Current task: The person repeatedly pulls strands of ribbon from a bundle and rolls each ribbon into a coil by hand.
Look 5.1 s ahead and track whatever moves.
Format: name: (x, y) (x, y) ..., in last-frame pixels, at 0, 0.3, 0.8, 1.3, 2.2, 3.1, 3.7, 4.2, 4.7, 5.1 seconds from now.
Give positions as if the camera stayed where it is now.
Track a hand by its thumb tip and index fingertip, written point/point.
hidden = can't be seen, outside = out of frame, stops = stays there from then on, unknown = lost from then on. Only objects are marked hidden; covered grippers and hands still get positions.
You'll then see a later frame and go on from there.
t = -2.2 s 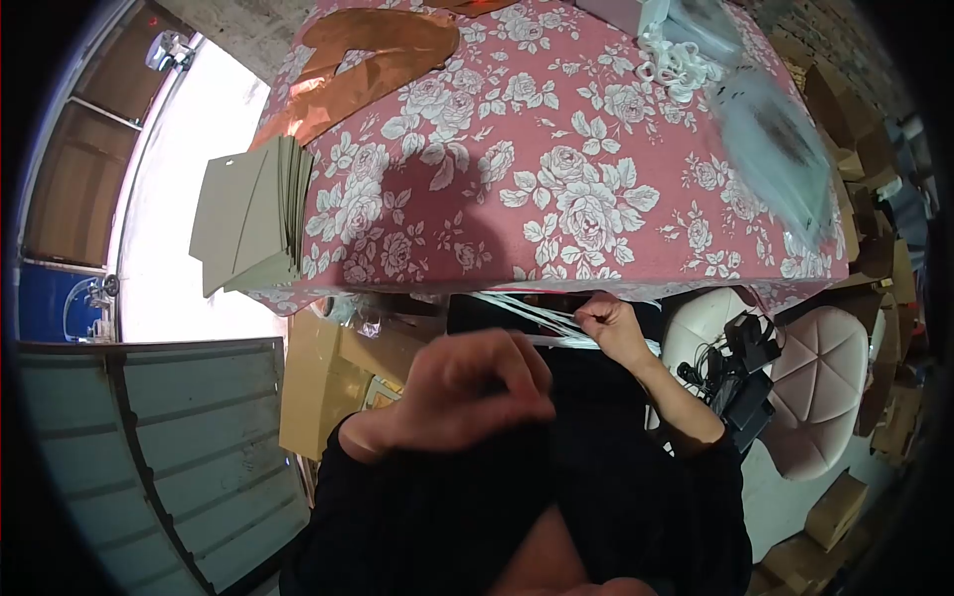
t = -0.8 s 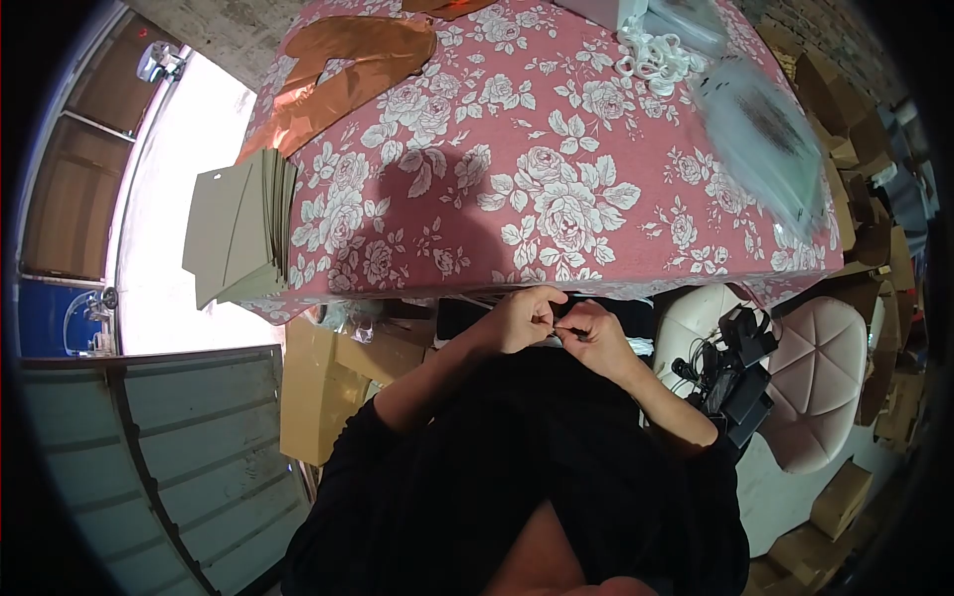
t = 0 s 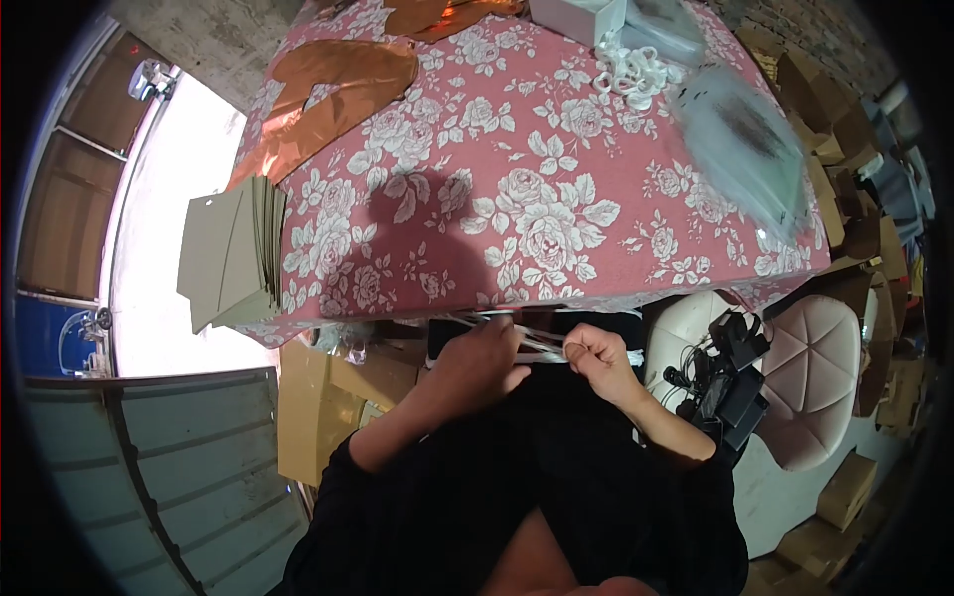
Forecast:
bundle of white ribbon strands: (540, 346) (501, 351) (476, 362) (471, 370) (465, 375) (468, 367) (465, 366) (536, 392) (528, 419) (528, 419)
white ribbon strand: hidden hidden hidden hidden hidden hidden hidden (559, 359) (612, 333) (577, 338)
left hand: (516, 371)/(519, 334) outside/(406, 520) outside unknown
right hand: (568, 347)/(570, 360) (551, 369)/(552, 373) (537, 376)/(537, 376) (538, 371)/(537, 372) (538, 369)/(538, 369) (533, 366)/(536, 368) (531, 367)/(534, 368) (564, 368)/(561, 366) (600, 330)/(602, 323) (609, 349)/(600, 343)

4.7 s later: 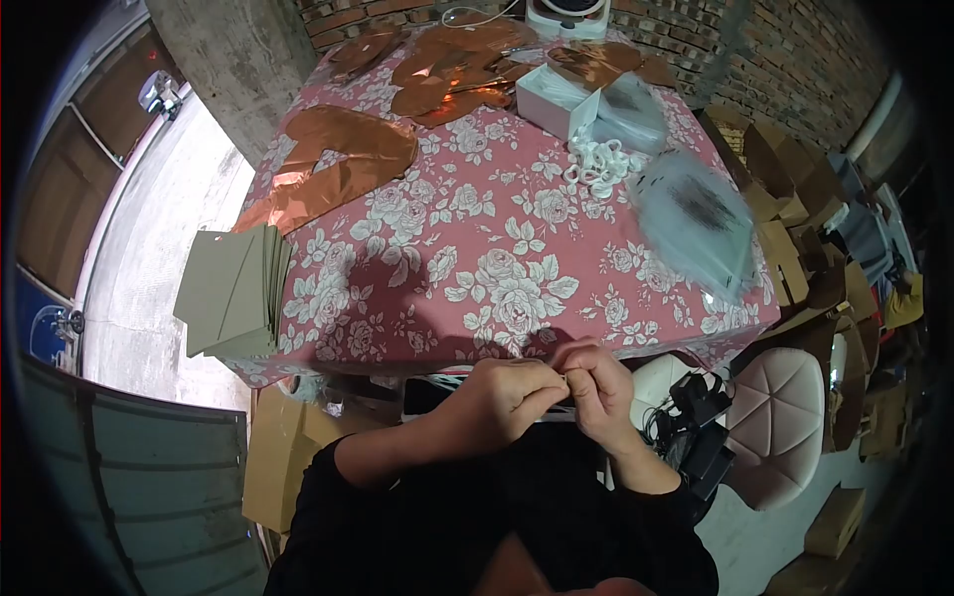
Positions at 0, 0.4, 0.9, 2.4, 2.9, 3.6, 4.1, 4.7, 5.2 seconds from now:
white ribbon strand: (566, 378) (538, 383) (545, 427) (540, 398) (540, 436) (538, 357) (544, 360) (528, 388) (616, 181)
left hand: (555, 396)/(558, 392) (509, 370)/(516, 366) (521, 441)/(541, 443) (505, 434)/(531, 408) (501, 474)/(544, 447) (515, 405)/(539, 369) (527, 396)/(547, 365) (520, 396)/(524, 409) (451, 381)/(469, 391)
right hand: (557, 377)/(559, 372) (564, 391)/(557, 387) (546, 413)/(538, 411) (534, 427)/(532, 426) (551, 401)/(545, 402) (541, 414)/(534, 413) (541, 378)/(538, 377) (532, 395)/(537, 387) (621, 188)/(618, 197)

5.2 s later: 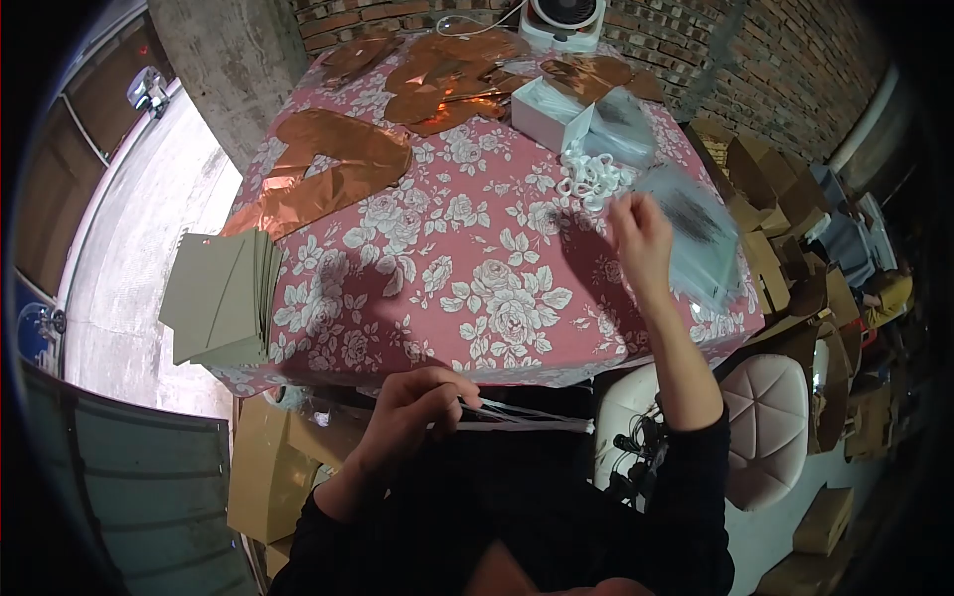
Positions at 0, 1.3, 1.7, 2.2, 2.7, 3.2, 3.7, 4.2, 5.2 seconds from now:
bundle of white ribbon strands: (522, 417) (488, 406) (491, 410) (500, 412) (514, 414) (510, 405) (587, 417) stops
white ribbon strand: hidden hidden hidden hidden hidden (549, 422) (523, 385) (515, 403) (509, 409)
left hand: (453, 392)/(470, 401) (440, 421)/(442, 428) (445, 406)/(445, 405) (458, 407)/(461, 408) (472, 410)/(467, 413) (529, 442)/(523, 442) (515, 353)/(520, 345) (500, 366)/(511, 350) (493, 414)/(511, 400)
right hand: (616, 202)/(613, 211) (545, 416)/(544, 411) (548, 420)/(547, 415) (548, 421)/(548, 415) (558, 421)/(559, 413) (572, 425)/(562, 411) (540, 443)/(506, 399) (528, 440)/(507, 419) (529, 457)/(527, 460)

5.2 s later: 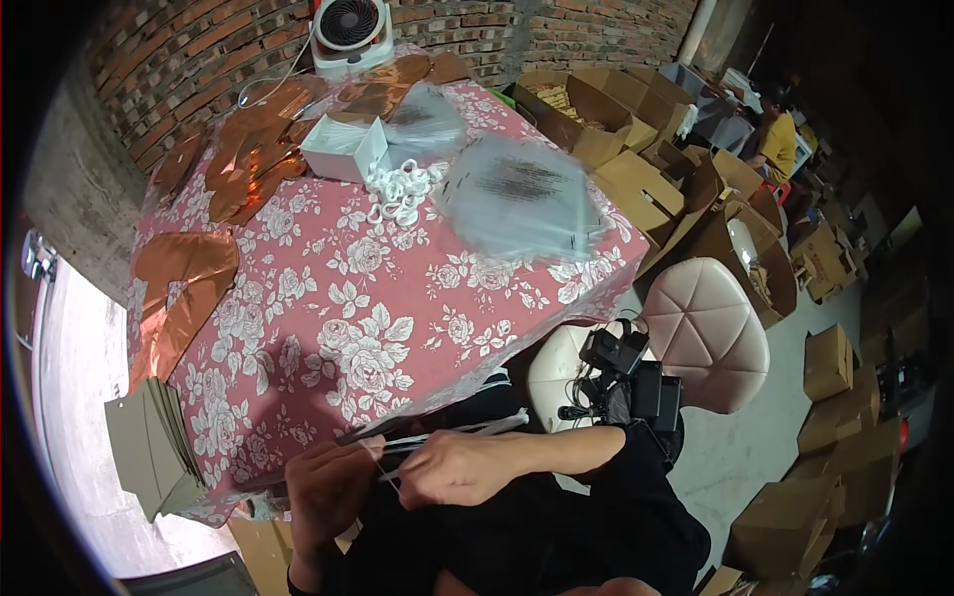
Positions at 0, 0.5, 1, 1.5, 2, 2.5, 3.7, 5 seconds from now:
white ribbon strand: (379, 462) (411, 484) (382, 455) (408, 498) (391, 448) (385, 474) (390, 434) hidden
left hand: (370, 471)/(376, 453) (395, 507)/(411, 493) (386, 503)/(396, 481) (385, 537)/(411, 505) (386, 508)/(396, 467) (384, 547)/(410, 509) (394, 475)/(390, 462) (330, 473)/(346, 468)
right hand: (417, 499)/(420, 501) (414, 455)/(418, 456) (416, 486)/(424, 486) (419, 459)/(430, 461) (428, 484)/(429, 484) (417, 467)/(423, 468) (415, 447)/(407, 447) (410, 240)/(417, 250)

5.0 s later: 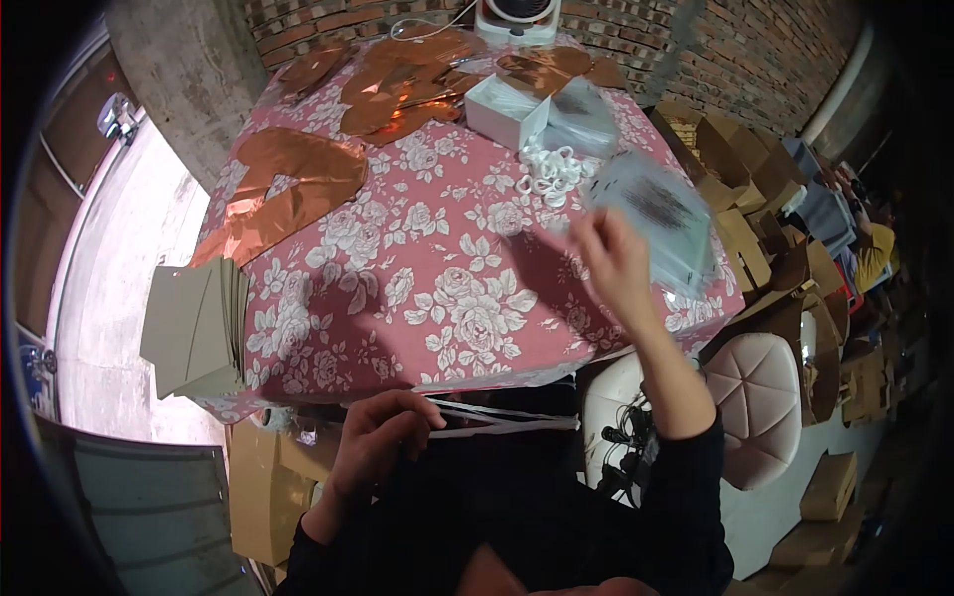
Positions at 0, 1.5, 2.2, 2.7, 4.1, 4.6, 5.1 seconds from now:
bundle of white ribbon strands: (499, 419) (450, 413) (438, 413) (419, 404) (475, 415) stops
white ribbon strand: hidden hidden hidden (464, 417) (485, 436) (507, 448) (508, 414)
left hand: (417, 416)/(435, 417) (417, 437)/(415, 443) (420, 439)/(420, 444) (456, 430)/(458, 407) (454, 429)/(452, 430) (485, 479)/(501, 475) (484, 425)/(499, 412)
right hand: (581, 223)/(582, 234) (497, 412)/(494, 411) (468, 407)/(474, 408) (478, 434)/(478, 429) (486, 450)/(486, 451) (526, 430)/(518, 431) (542, 467)/(530, 468)

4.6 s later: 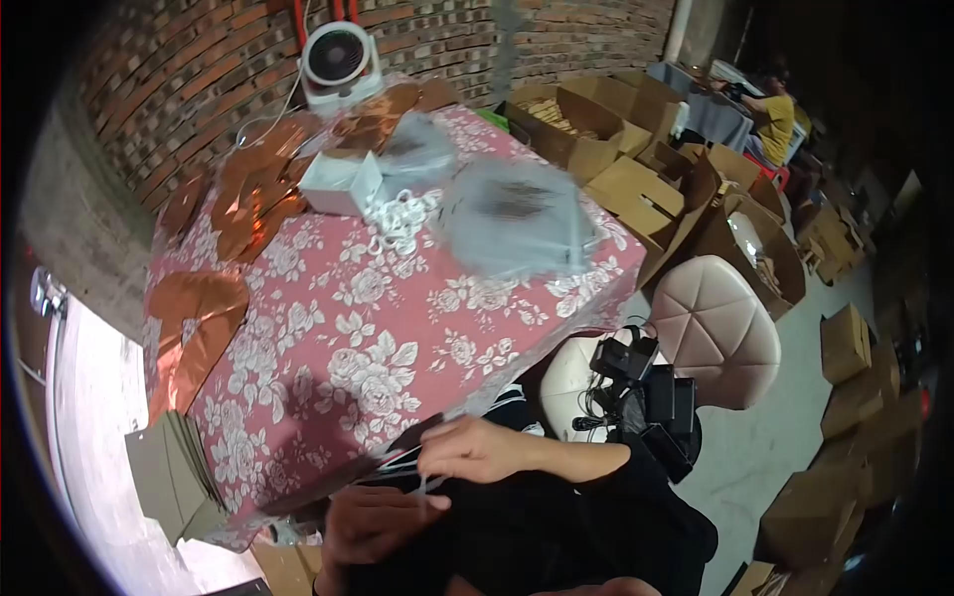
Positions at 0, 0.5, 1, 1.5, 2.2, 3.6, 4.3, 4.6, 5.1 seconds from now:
white ribbon strand: (422, 495) (409, 465) (416, 494) (424, 508) (423, 502) (403, 479) (395, 463) (383, 335) hidden
left hand: (413, 528)/(424, 520) (400, 481)/(406, 465) (416, 527)/(426, 509) (404, 536)/(419, 501) (407, 537)/(430, 506) (398, 492)/(404, 490) (385, 461)/(388, 459) (375, 479)/(372, 451) (347, 494)/(356, 487)
right hand: (432, 474)/(430, 476) (452, 504)/(449, 507) (428, 483)/(429, 485) (438, 482)/(438, 485) (425, 473)/(423, 475) (411, 483)/(407, 472) (405, 465)/(403, 461) (402, 325)/(402, 325) (439, 253)/(431, 245)

